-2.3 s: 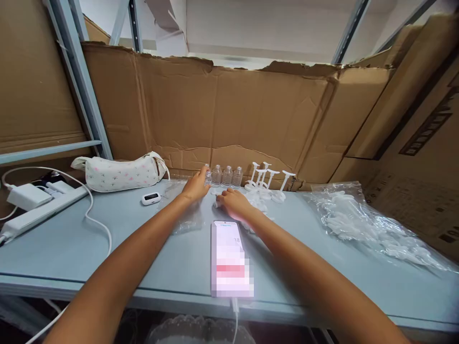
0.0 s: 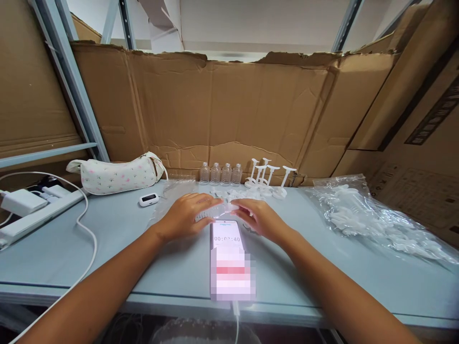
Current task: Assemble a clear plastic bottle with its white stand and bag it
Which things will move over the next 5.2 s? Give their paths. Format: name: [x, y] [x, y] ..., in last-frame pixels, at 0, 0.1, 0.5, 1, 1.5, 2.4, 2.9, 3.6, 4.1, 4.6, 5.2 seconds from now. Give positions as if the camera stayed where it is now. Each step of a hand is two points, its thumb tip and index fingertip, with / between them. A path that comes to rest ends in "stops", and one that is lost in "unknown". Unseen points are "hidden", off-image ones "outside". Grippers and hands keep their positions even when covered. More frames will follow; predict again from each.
clear ribbed plastic bottle: [213, 210] [212, 210] [214, 210] [213, 211] [214, 210] [217, 209] [221, 197] [214, 200] [213, 202] [209, 194] [258, 178]
left hand: [214, 219]/[223, 204] [214, 217]/[223, 202] [209, 215]/[222, 206] [211, 219]/[221, 206] [209, 215]/[223, 210] [220, 215]/[234, 199] [226, 203]/[225, 185] [222, 203]/[222, 181] [221, 208]/[223, 186] [221, 198]/[213, 181] [238, 207]/[234, 199]
right hand: [233, 213]/[229, 212] [233, 212]/[229, 212] [230, 211]/[235, 226] [230, 215]/[236, 223] [230, 215]/[239, 224] [231, 210]/[236, 219] [227, 201]/[238, 196] [221, 223]/[223, 220] [214, 237]/[224, 239] [230, 203]/[231, 206] [252, 184]/[257, 176]

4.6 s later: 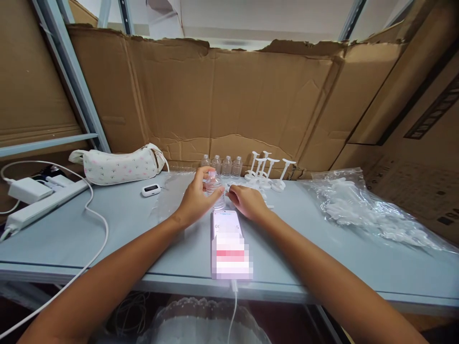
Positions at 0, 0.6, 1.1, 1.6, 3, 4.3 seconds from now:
clear ribbed plastic bottle: [211, 183] [259, 169] [248, 176] [238, 191] [240, 195] [235, 197]
small white nozzle tip: hidden hidden hidden [210, 184] [213, 189] [213, 195]
left hand: [222, 188]/[214, 172] [238, 197]/[234, 190] [220, 186]/[227, 177] [214, 185]/[214, 180] [218, 194]/[215, 191] [213, 200]/[218, 190]
right hand: [230, 193]/[232, 197] [252, 174]/[258, 167] [245, 184]/[249, 171] [234, 200]/[231, 182] [235, 205]/[232, 187] [232, 206]/[227, 189]

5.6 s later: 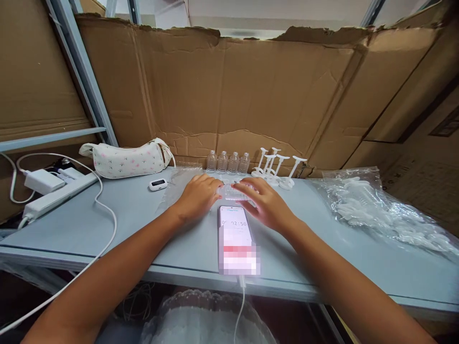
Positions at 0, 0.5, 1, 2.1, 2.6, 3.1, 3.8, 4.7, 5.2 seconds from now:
clear ribbed plastic bottle: [237, 192] [242, 194] [245, 186] [239, 188] [245, 178] [240, 194] [237, 192] [239, 194] [225, 176]
white plastic stand: [279, 167] [279, 167] [279, 167] [276, 166] [287, 163] [286, 169] [279, 182] [283, 180] [250, 163]
left hand: [221, 196]/[222, 188] [222, 187]/[224, 182] [224, 191]/[221, 185] [222, 192]/[223, 185] [227, 187]/[228, 187] [235, 216]/[243, 189] [224, 200]/[241, 184] [243, 207]/[248, 184] [228, 189]/[227, 165]
right hand: [241, 199]/[230, 189] [245, 185]/[242, 196] [248, 198]/[254, 182] [272, 171]/[272, 172] [282, 154]/[279, 165] [273, 165]/[271, 176] [253, 178]/[263, 185] [259, 175]/[269, 182] [282, 164]/[259, 165]

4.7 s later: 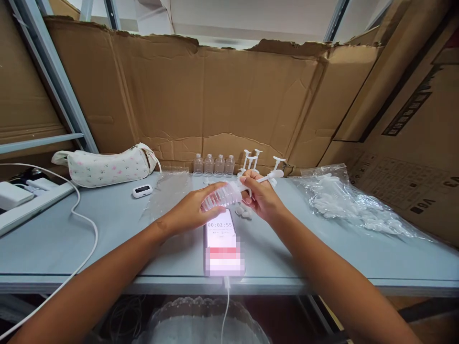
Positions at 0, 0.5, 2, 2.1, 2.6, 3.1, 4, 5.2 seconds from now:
clear ribbed plastic bottle: [221, 197] [207, 180] [223, 179] [225, 178] [242, 160] [252, 151] [223, 189] [177, 265]
white plastic stand: [260, 181] [230, 166] [250, 176] [252, 175] [271, 167] [278, 164] [251, 177] [209, 224]
small white nozzle tip: hidden hidden [205, 181] [207, 180] [223, 152] [231, 141] [195, 200] [147, 302]
clear plastic bag: [170, 196] [170, 196] [170, 201] [170, 200] [171, 145] [167, 182] [159, 261] [170, 267]
left hand: [225, 209]/[229, 186] [211, 192]/[209, 169] [176, 199]/[187, 200] [175, 192]/[185, 195] [155, 149]/[155, 145] unknown
right hand: [238, 177]/[249, 183] [258, 166]/[239, 168] [245, 170]/[246, 177] [248, 168]/[249, 176] [269, 160]/[267, 167] [273, 160]/[275, 163] [249, 172]/[243, 174] [237, 197]/[216, 204]

